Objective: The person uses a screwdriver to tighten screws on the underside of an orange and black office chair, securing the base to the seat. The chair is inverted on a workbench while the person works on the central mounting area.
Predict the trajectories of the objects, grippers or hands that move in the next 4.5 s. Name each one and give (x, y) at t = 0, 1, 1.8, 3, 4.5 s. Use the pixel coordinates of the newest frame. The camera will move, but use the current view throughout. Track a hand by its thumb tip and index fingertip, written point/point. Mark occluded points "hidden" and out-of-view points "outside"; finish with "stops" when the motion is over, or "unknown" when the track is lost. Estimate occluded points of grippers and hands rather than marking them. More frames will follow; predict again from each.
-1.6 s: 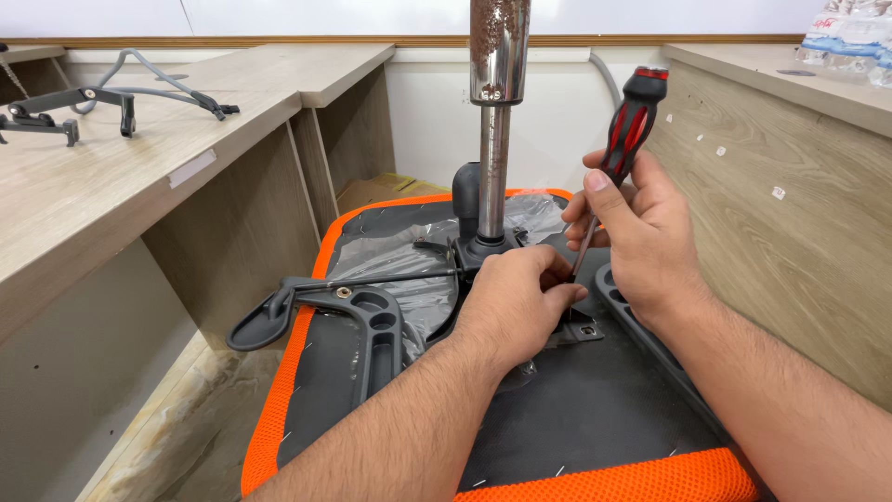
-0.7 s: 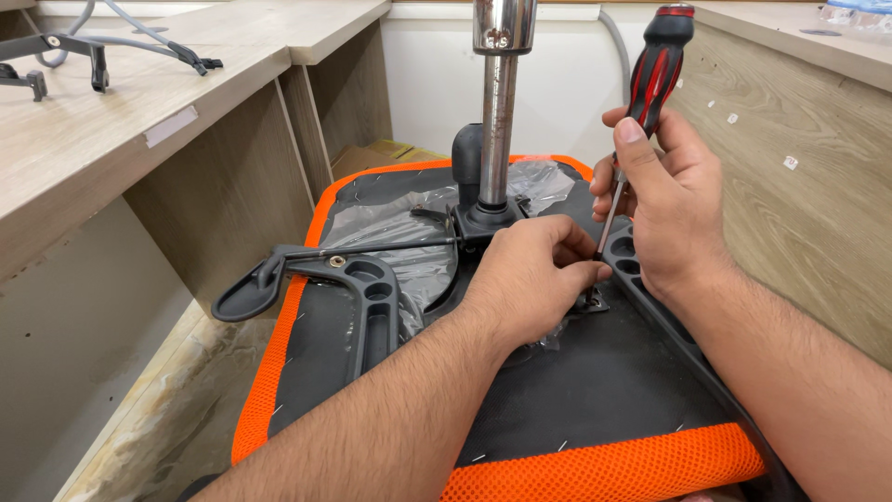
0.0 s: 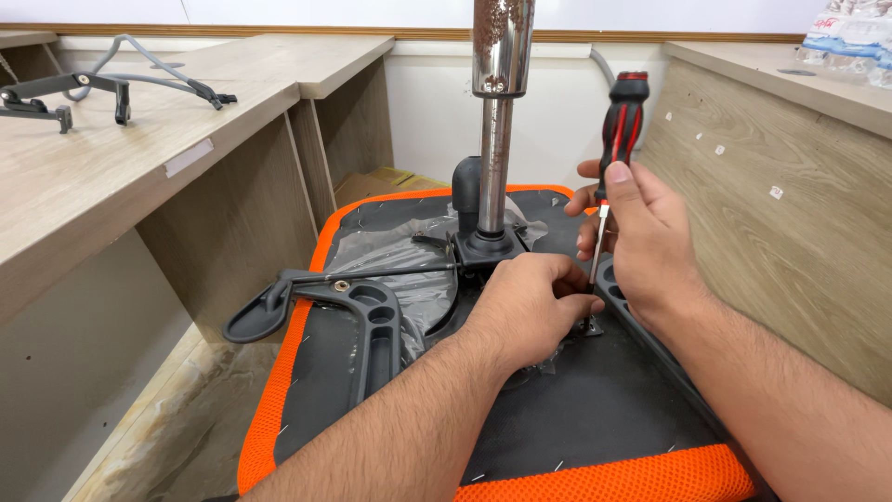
right hand: (618, 164)/(582, 175) (581, 176)/(586, 177) (598, 171)/(571, 187) (609, 168)/(582, 163) (602, 143)/(567, 148)

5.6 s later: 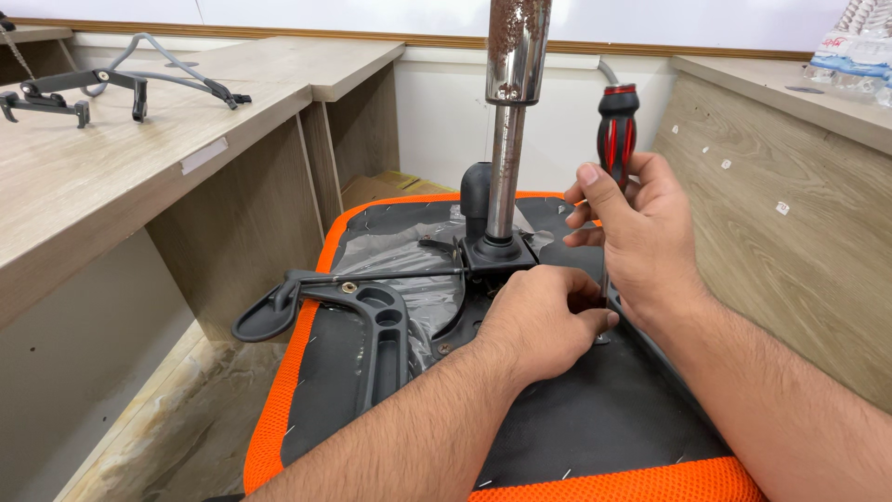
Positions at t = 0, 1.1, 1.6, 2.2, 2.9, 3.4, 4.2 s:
red and black screwdriver: (615, 184) (616, 197) (608, 196) (627, 190) (626, 186) (623, 185) (636, 184)
left hand: (608, 323)/(595, 309) (607, 323)/(595, 314) (614, 300)/(589, 300) (617, 288)/(606, 292) (616, 283)/(603, 281) (612, 289)/(598, 288) (611, 293)/(607, 287)
right hand: (591, 169)/(594, 169) (629, 163)/(596, 167) (617, 171)/(590, 174) (617, 171)/(596, 176) (604, 181)/(597, 192) (608, 180)/(596, 193) (621, 176)/(608, 179)

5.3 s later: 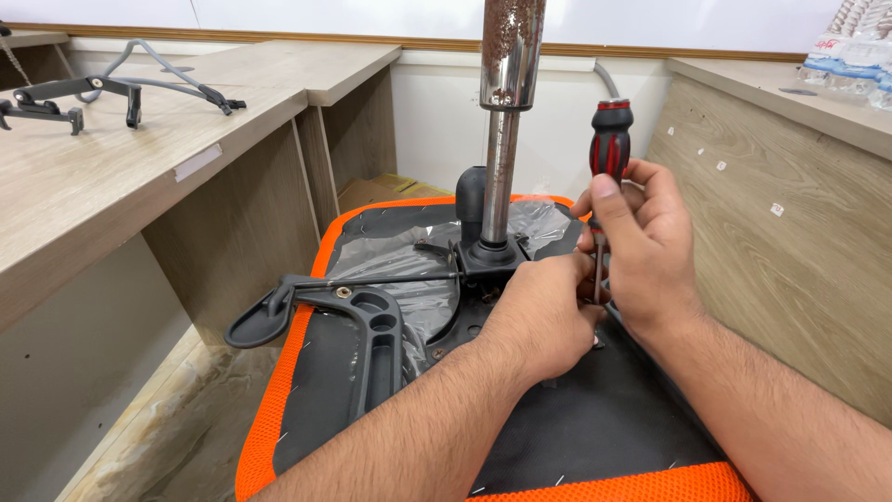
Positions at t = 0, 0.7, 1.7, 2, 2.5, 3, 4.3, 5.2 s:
red and black screwdriver: (605, 195) (632, 203) (619, 193) (621, 192) (604, 205) (618, 192) (612, 201) (595, 210)
left hand: (597, 315)/(605, 291) (594, 303)/(599, 286) (602, 304)/(598, 300) (605, 300)/(602, 293) (605, 297)/(609, 296) (607, 326)/(596, 305) (597, 341)/(589, 310) (601, 313)/(593, 300)
right hand: (602, 182)/(606, 172) (590, 185)/(601, 189) (608, 177)/(594, 184) (603, 175)/(593, 189) (614, 175)/(585, 187) (596, 174)/(601, 181) (603, 181)/(593, 193) (594, 185)/(584, 193)

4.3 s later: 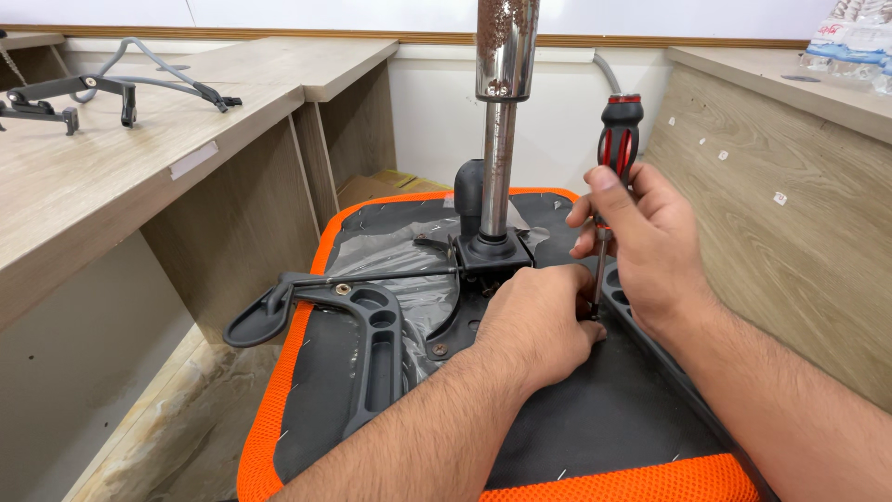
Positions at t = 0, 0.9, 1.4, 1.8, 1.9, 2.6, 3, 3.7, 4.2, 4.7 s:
red and black screwdriver: (610, 195) (594, 204) (609, 194) (612, 195) (600, 203) (604, 192) (594, 205) (604, 207) (600, 201) (603, 197)
left hand: (597, 337)/(589, 305) (601, 308)/(592, 296) (601, 319)/(597, 294) (601, 313)/(593, 293) (598, 312)/(591, 296) (600, 314)/(593, 298) (603, 309)/(595, 295) (603, 304)/(595, 300) (599, 318)/(593, 301) (598, 325)/(590, 302)
right hand: (601, 175)/(591, 187) (592, 178)/(582, 187) (583, 186)/(595, 185) (587, 181)/(594, 184) (620, 171)/(589, 178) (587, 181)/(586, 183) (601, 178)/(582, 186) (610, 183)/(583, 184) (587, 185)/(585, 192) (587, 185)/(590, 189)

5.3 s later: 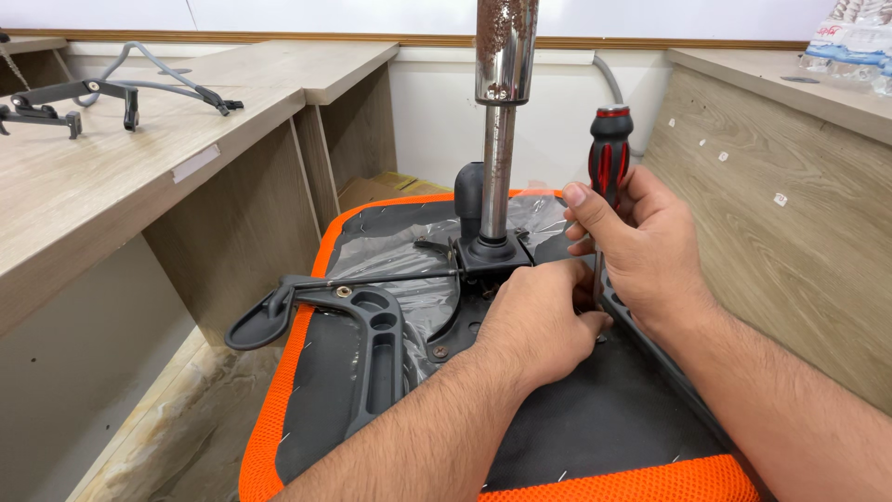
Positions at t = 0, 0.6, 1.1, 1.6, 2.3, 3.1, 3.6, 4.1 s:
red and black screwdriver: (606, 198) (604, 199) (594, 203) (589, 214) (588, 213) (601, 200) (591, 215) (595, 205)
left hand: (601, 327)/(595, 306) (600, 321)/(586, 303) (600, 317)/(589, 302) (596, 325)/(592, 302) (596, 314)/(594, 292) (597, 316)/(589, 291) (601, 307)/(593, 287) (603, 309)/(592, 292)
right hand: (576, 191)/(581, 194) (583, 189)/(583, 196) (579, 193)/(584, 191) (590, 182)/(573, 192) (594, 181)/(576, 197) (581, 188)/(590, 191) (604, 180)/(577, 191) (582, 187)/(584, 185)

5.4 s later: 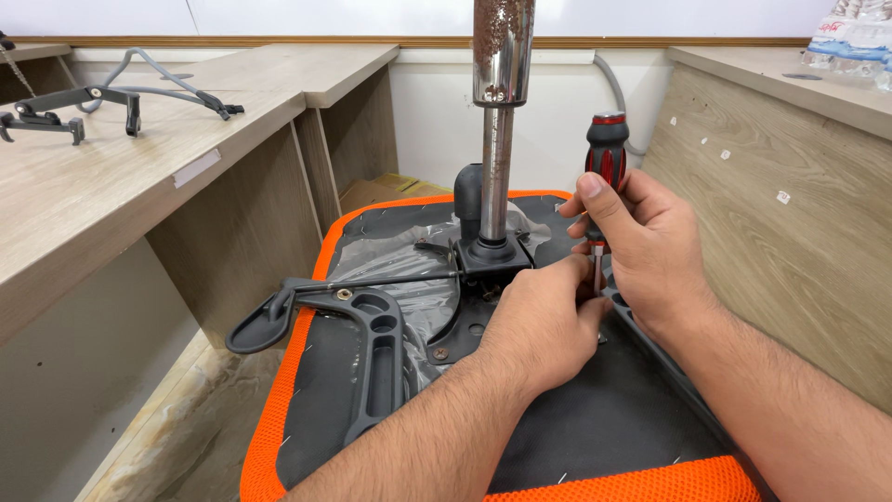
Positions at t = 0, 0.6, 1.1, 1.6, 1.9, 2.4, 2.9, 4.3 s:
left hand: (604, 307)/(591, 294) (593, 325)/(593, 305) (597, 337)/(589, 307) (597, 338)/(586, 310) (595, 331)/(585, 304) (597, 330)/(590, 303) (602, 308)/(585, 288) (604, 298)/(599, 298)
right hand: (592, 180)/(579, 197) (579, 188)/(596, 187) (600, 175)/(585, 195) (596, 174)/(586, 183) (609, 177)/(580, 192) (587, 179)/(576, 195) (577, 189)/(582, 189) (620, 172)/(590, 181)

